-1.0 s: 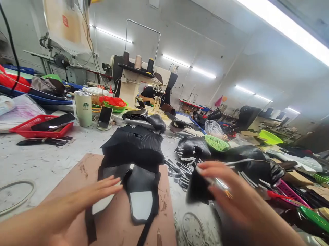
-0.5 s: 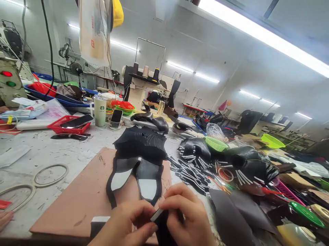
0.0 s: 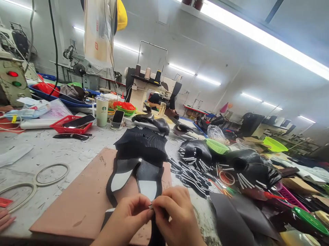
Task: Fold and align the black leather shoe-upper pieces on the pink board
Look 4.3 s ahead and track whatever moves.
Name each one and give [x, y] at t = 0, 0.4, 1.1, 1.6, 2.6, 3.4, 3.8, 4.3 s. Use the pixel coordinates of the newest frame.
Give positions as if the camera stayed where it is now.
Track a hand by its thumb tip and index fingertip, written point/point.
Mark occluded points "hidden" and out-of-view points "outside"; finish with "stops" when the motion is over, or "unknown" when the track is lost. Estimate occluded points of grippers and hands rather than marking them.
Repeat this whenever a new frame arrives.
black leather U-shaped vamp piece: [156, 231] [117, 197] [137, 201] [153, 218] [133, 243] [103, 222] [110, 195] [41, 227]
left hand: [158, 210]/[151, 212] [155, 192]/[158, 200] [161, 219]/[159, 229] [149, 208]/[156, 198] [143, 208]/[142, 221] [103, 194]/[103, 198] [109, 172]/[117, 173] outside/[2, 240]
right hand: [160, 200]/[156, 208] [163, 186]/[160, 195] [193, 223]/[193, 239] [164, 203]/[164, 196] [150, 206]/[142, 215] unknown

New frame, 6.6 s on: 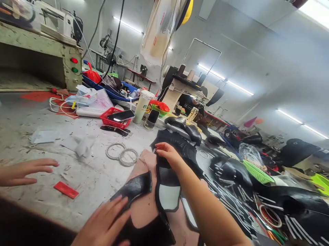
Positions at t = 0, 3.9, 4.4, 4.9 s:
black leather U-shaped vamp piece: [131, 215] [133, 201] stops
black leather upper with white patches and straps: [175, 183] [187, 177] stops

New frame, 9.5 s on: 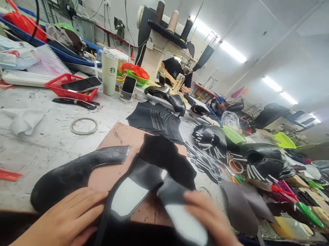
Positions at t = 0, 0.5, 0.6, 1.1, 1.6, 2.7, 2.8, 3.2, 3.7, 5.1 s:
black leather U-shaped vamp piece: [76, 183] [73, 180] [72, 181] [77, 181] [83, 190] [132, 239] [135, 238] [141, 235] [143, 230] [189, 197]
black leather upper with white patches and straps: [157, 181] [208, 211] [155, 216] [159, 207] [167, 209] [190, 227] [191, 227] [193, 226] [193, 227] [241, 193]
right hand: [201, 219]/[189, 213] [204, 194]/[190, 176] [157, 199]/[148, 185] [154, 189]/[149, 177] [164, 189]/[159, 175] [194, 197]/[190, 184] [195, 197]/[192, 185] [195, 197]/[192, 185] [194, 198]/[195, 192] [235, 163]/[242, 152]

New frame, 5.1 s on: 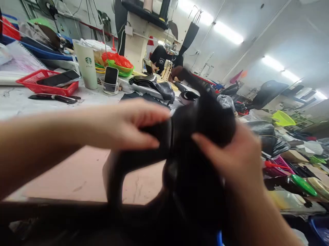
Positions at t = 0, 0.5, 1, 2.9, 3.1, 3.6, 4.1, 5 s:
black leather U-shaped vamp piece: [123, 167] [83, 132] [95, 174] [91, 168] [83, 191] [87, 188] stops
black leather upper with white patches and straps: [198, 164] [156, 133] hidden [147, 184] [138, 197] [143, 197] [143, 196] [147, 195]
left hand: [158, 144]/[176, 141] [109, 181]/[132, 174] [120, 201]/[134, 184] [82, 153]/[79, 145] [94, 218]/[103, 198] [109, 193]/[118, 179] stops
right hand: [193, 134]/[202, 123] [158, 174]/[149, 174] unknown

